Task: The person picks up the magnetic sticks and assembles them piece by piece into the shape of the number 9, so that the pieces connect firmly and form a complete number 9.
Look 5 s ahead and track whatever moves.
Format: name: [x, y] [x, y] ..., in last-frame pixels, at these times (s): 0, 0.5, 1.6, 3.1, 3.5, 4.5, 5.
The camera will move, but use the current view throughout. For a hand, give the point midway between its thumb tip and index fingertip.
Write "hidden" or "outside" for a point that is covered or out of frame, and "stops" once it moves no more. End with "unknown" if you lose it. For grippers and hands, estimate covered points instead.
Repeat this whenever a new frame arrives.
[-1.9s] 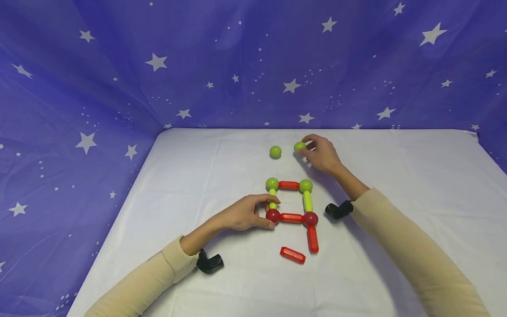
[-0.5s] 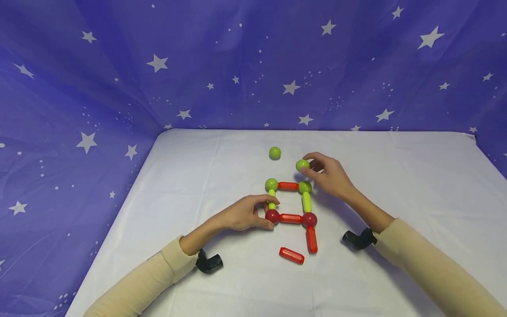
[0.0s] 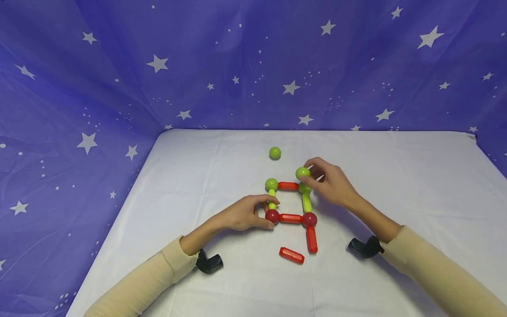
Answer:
green magnetic ball: [303, 174] [304, 183] [305, 198] [314, 226] [316, 240] [317, 260] [316, 262]
right hand: [302, 175] [303, 184] [303, 201] [313, 230] [314, 245] [314, 266] [312, 267]

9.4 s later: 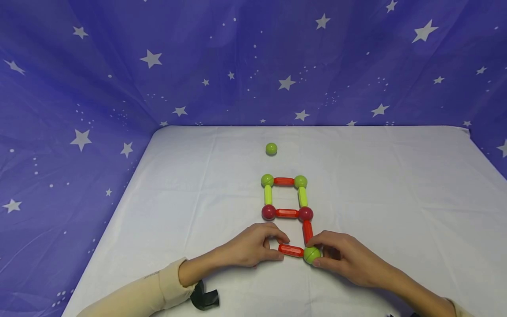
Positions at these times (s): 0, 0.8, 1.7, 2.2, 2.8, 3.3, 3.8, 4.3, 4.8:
left hand: [285, 253] [285, 254] [285, 261] [285, 259] [285, 256] [285, 256] [284, 256] [284, 257] [275, 223]

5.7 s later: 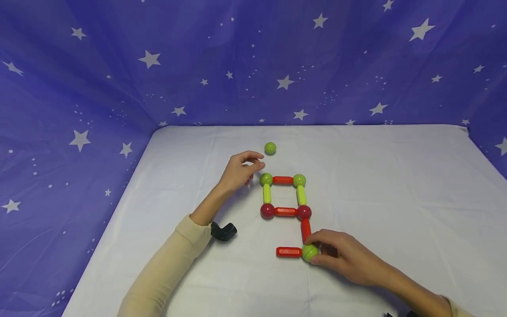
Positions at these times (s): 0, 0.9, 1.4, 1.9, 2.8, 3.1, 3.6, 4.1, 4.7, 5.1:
green magnetic ball: [270, 149] [270, 149] [270, 148] [269, 148] [267, 148] [265, 153] [259, 156] [259, 167] [258, 179] [259, 186]
left hand: [262, 161] [263, 143] [270, 147] [268, 147] [266, 146] [264, 151] [260, 153] [259, 166] [258, 179] [260, 185]

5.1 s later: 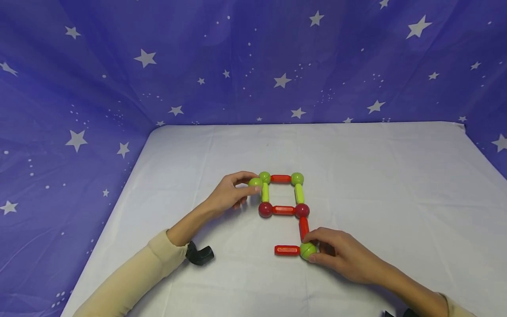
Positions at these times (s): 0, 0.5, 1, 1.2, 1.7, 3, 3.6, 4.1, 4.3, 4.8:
green magnetic ball: [256, 185] [257, 201] [259, 222] [258, 229] [261, 237] [268, 243] [267, 245] stops
left hand: [258, 184] [259, 203] [261, 226] [260, 234] [262, 243] [269, 249] unknown

